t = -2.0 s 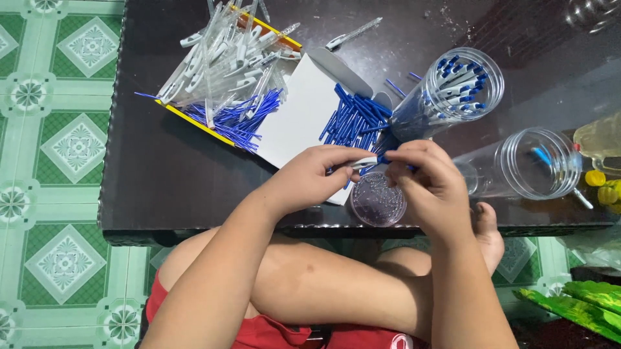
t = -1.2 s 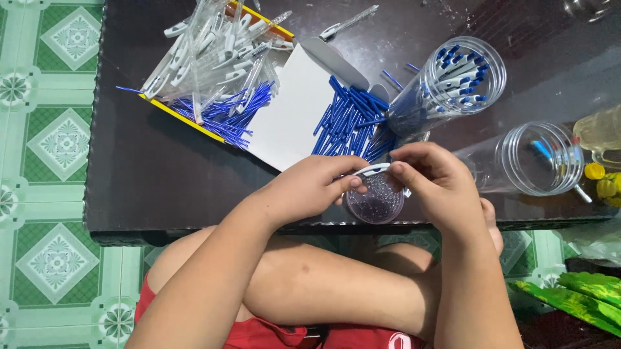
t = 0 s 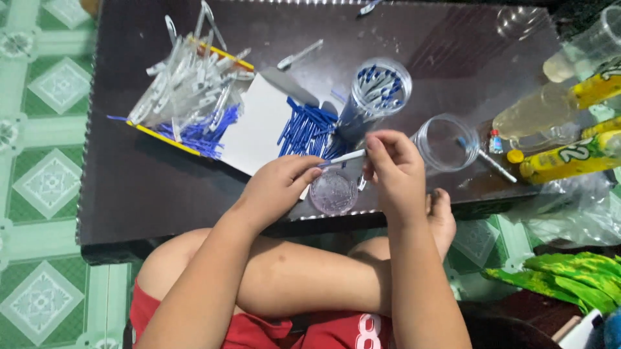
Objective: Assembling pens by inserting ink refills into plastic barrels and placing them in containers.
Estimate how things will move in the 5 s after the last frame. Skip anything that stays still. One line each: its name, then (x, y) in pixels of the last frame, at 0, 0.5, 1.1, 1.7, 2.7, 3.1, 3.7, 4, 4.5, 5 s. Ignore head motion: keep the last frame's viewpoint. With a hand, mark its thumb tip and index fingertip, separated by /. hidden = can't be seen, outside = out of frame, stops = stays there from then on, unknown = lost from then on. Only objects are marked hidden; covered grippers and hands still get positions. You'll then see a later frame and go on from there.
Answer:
assembled pen with white clip and blue button: (344, 158) (431, 87) (408, 93) (390, 99) (397, 96) stops
clear pen barrel with white clip: hidden hidden hidden hidden (251, 124) (315, 160) hidden hidden hidden (313, 167)
left hand: (319, 167)/(328, 160) (262, 121)/(273, 116) (177, 110)/(186, 100) (197, 112)/(203, 108) (244, 90)/(245, 69) (313, 161)/(319, 150) (320, 180)/(318, 172) (318, 176)/(316, 176) (316, 176)/(314, 179) (307, 170)/(310, 163)
right hand: (370, 143)/(367, 140) (467, 52)/(469, 67) (396, 93)/(396, 84) (385, 100)/(380, 90) (324, 191)/(335, 186) (329, 186)/(325, 185) (338, 188)/(335, 185) (334, 189)/(333, 185) (327, 191)/(332, 185) (331, 175)/(336, 174)

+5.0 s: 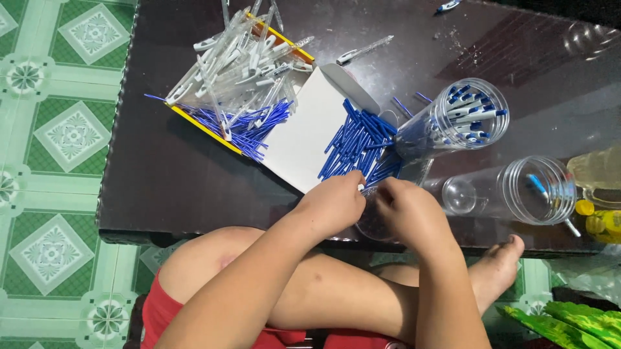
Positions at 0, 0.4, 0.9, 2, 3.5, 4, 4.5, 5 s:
thin blue ink refill: hidden hidden hidden hidden (393, 134) (433, 169) (435, 179) (425, 177)
small metal spring: hidden (383, 181) hidden hidden hidden (361, 168) (365, 179) (363, 178)
left hand: (354, 191)/(355, 180) (367, 186)/(369, 186) (380, 181)/(384, 176) (259, 96)/(265, 77) (309, 133)/(330, 132) (352, 170)/(365, 177) (356, 180)/(369, 184) (354, 180)/(367, 183)
right hand: (376, 199)/(381, 197) (390, 179)/(387, 173) (390, 171)/(388, 166) (297, 88)/(295, 79) (426, 134)/(437, 144) (468, 165)/(480, 174) (471, 172)/(482, 183) (451, 171)/(465, 177)

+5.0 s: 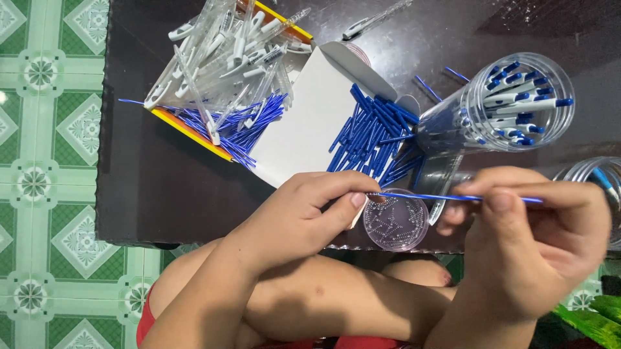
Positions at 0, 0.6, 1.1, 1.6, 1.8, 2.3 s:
thin blue ink refill: (458, 198) (379, 183) (361, 170) (360, 163) hidden hidden
left hand: (361, 199)/(380, 198) (362, 198)/(357, 211) (353, 182)/(352, 195) (346, 171)/(358, 178) (342, 166)/(353, 172) (333, 169)/(344, 170)
right hand: (497, 193)/(517, 200) (376, 184)/(376, 187) (361, 183)/(365, 184) (357, 186)/(361, 180) (357, 188)/(362, 178) (351, 180)/(356, 161)

